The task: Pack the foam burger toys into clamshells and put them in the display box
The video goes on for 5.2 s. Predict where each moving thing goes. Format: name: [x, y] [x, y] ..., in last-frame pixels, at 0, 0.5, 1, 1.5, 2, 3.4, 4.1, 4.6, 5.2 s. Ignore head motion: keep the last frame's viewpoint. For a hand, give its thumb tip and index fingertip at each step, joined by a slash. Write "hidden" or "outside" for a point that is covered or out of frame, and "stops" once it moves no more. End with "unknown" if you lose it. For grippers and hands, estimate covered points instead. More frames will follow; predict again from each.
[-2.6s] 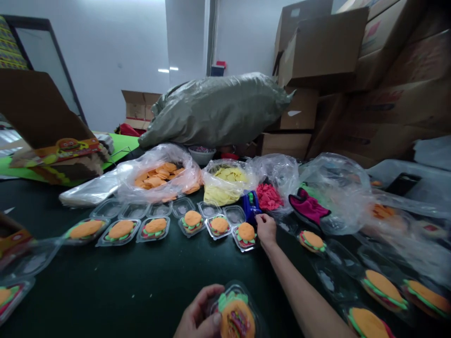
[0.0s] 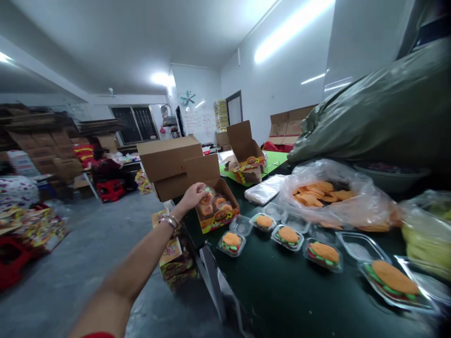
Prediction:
foam burger in clear clamshell: [231, 242] [231, 242] [248, 262] hidden hidden hidden hidden hidden hidden
left hand: [213, 190]/[210, 189] [221, 208]/[220, 204] [241, 254]/[245, 254] unknown

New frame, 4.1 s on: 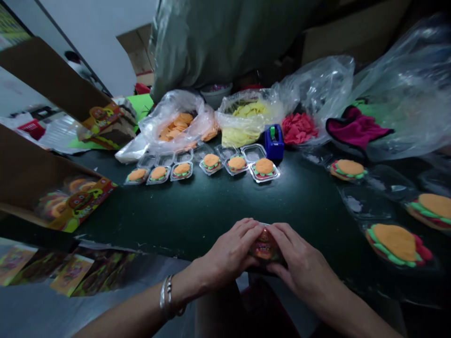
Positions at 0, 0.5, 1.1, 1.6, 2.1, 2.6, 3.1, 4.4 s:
foam burger in clear clamshell: [264, 246] [260, 241] [267, 272] outside outside outside outside outside
left hand: [264, 262]/[270, 231] [260, 225]/[256, 228] [262, 254]/[261, 257] outside outside outside outside outside
right hand: [275, 261]/[262, 233] [274, 259]/[267, 234] [296, 292]/[297, 261] outside outside outside outside outside

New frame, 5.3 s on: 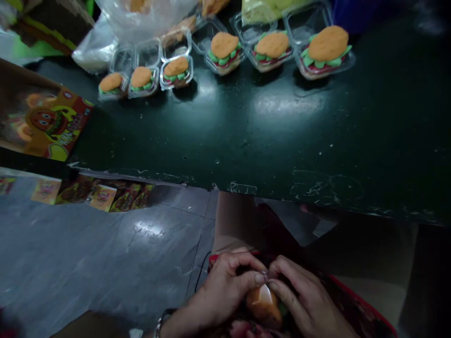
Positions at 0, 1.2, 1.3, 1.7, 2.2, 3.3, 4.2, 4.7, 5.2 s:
foam burger in clear clamshell: [266, 304] [308, 244] [307, 235] [316, 233] [318, 235] [329, 281] [310, 311] [306, 295] [296, 268]
left hand: [268, 278]/[270, 284] [331, 263]/[300, 214] [329, 251]/[301, 211] [342, 246]/[313, 215] [346, 243]/[322, 215] outside/[324, 242] [299, 277]/[288, 275] [290, 269]/[300, 260] outside/[300, 251]
right hand: [271, 277]/[271, 290] [346, 233]/[341, 224] [349, 235]/[343, 228] [346, 209]/[333, 197] [306, 188]/[283, 173] [373, 279]/[355, 277] [327, 294]/[326, 305] [334, 277]/[320, 279] [324, 272]/[313, 256]

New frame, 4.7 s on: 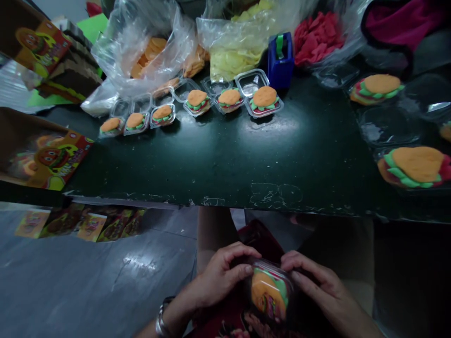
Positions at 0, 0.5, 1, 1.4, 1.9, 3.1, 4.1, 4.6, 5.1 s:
foam burger in clear clamshell: [270, 292] [261, 269] [259, 168] [261, 155] [265, 158] [252, 152] [271, 164] [265, 165] [259, 168]
left hand: [256, 269]/[265, 262] [270, 337]/[261, 251] [264, 182]/[268, 136] [261, 167]/[270, 139] [256, 170]/[276, 144] [253, 134]/[249, 127] [268, 176]/[267, 152] [266, 175]/[261, 147] [250, 157]/[245, 138]
right hand: [291, 273]/[283, 277] [282, 269]/[279, 257] [285, 188]/[284, 176] [275, 176]/[277, 163] [274, 182]/[284, 171] [273, 181]/[274, 172] [294, 175]/[280, 191] [279, 178]/[271, 189] [273, 182]/[274, 183]

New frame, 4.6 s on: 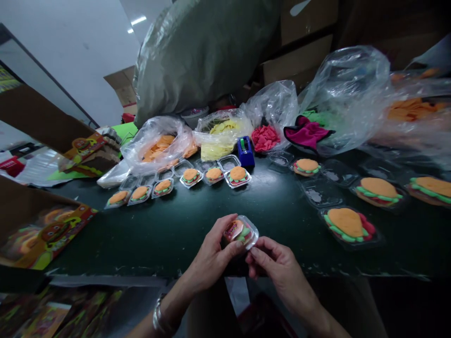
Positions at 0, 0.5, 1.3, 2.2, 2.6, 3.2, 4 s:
left hand: [242, 242]/[238, 217] [228, 228]/[226, 209] [217, 206]/[226, 206] [220, 215]/[223, 209] [221, 214]/[225, 206] [242, 243]/[233, 208] [240, 242]/[231, 204]
right hand: [249, 246]/[248, 255] [246, 249]/[251, 249] [246, 264]/[243, 227] [235, 256]/[245, 226] [235, 255]/[251, 224] [233, 257]/[246, 223] [243, 254]/[253, 225]

